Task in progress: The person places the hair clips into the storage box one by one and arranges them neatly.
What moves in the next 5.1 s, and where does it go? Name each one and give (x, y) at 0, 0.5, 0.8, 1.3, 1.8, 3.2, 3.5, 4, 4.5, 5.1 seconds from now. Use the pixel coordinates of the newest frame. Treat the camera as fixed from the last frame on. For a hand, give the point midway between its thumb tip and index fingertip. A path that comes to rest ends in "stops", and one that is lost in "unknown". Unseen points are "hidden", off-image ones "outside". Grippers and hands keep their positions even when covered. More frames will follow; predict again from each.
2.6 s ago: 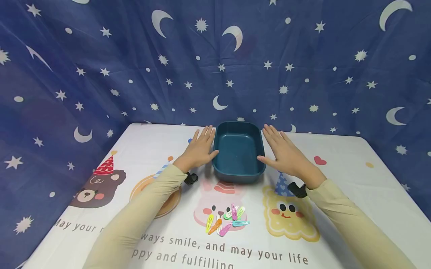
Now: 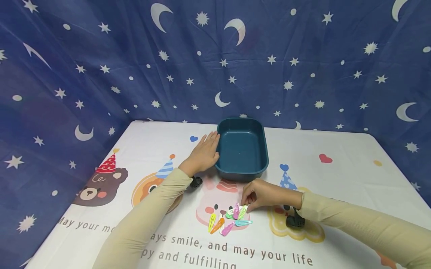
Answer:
lime green hair clip: (242, 212) (243, 212) (243, 212) (243, 212) (244, 210) (251, 148) (247, 137) (238, 129) (231, 128) (229, 135)
right hand: (243, 210) (243, 210) (244, 211) (244, 211) (247, 209) (257, 150) (253, 138) (243, 131) (236, 130) (234, 135)

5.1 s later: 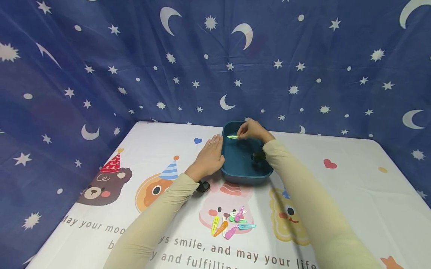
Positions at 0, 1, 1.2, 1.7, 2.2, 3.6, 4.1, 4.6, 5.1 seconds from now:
lime green hair clip: (233, 137) (231, 147) stops
light blue hair clip: (246, 226) (246, 226) (246, 226) (246, 226) (246, 226) (246, 226) (246, 226) (244, 226) (255, 226)
right hand: (238, 138) (236, 147) (236, 147) (238, 146) (242, 138) (250, 208) (240, 229) (241, 232) (250, 221)

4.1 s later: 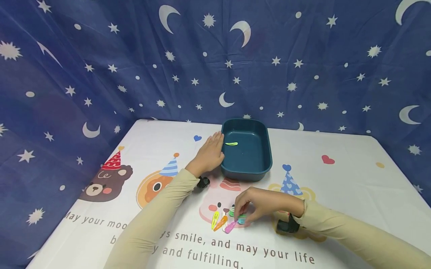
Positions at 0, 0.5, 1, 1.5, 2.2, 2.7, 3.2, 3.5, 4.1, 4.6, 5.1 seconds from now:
light blue hair clip: (242, 221) (243, 220) (254, 220) (255, 221) (256, 211) (261, 176) (254, 138) (246, 127) (238, 124) (234, 128) (232, 136)
right hand: (239, 223) (240, 226) (249, 215) (254, 218) (258, 210) (265, 177) (259, 140) (252, 129) (241, 126) (238, 130) (236, 137)

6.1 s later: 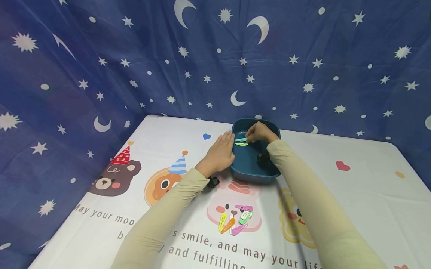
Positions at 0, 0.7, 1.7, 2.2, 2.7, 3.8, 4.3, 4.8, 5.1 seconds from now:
right hand: (246, 140) (249, 139) (256, 130) (258, 147) (259, 176) (247, 210) (246, 209) stops

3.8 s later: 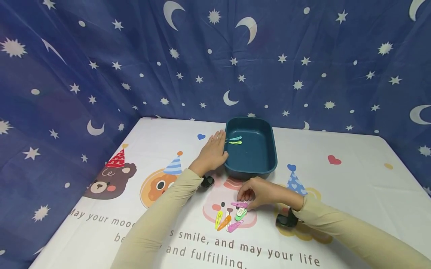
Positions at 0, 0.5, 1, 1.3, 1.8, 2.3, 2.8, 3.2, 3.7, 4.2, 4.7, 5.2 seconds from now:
pink-purple hair clip: (240, 205) (239, 204) (240, 203) (240, 202) (243, 201) (252, 193) (252, 160) (248, 142) (246, 134) (239, 137) (236, 141) (235, 144)
right hand: (242, 206) (242, 205) (242, 202) (241, 202) (246, 201) (253, 193) (256, 162) (252, 143) (250, 135) (243, 138) (240, 141) (238, 144)

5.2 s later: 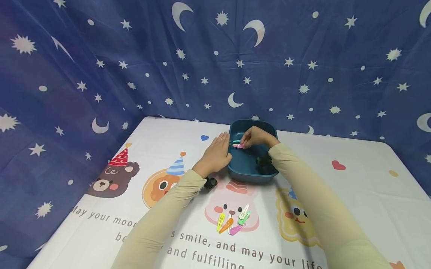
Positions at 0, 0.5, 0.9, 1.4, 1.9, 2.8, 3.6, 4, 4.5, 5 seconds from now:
white hair clip: (244, 212) (244, 212) (244, 212) (244, 212) (244, 212) (244, 212) (244, 212) (243, 212) (238, 212) (236, 214)
right hand: (242, 146) (242, 148) (242, 149) (244, 148) (247, 141) (247, 170) (241, 213) (239, 218) (237, 213) (236, 212)

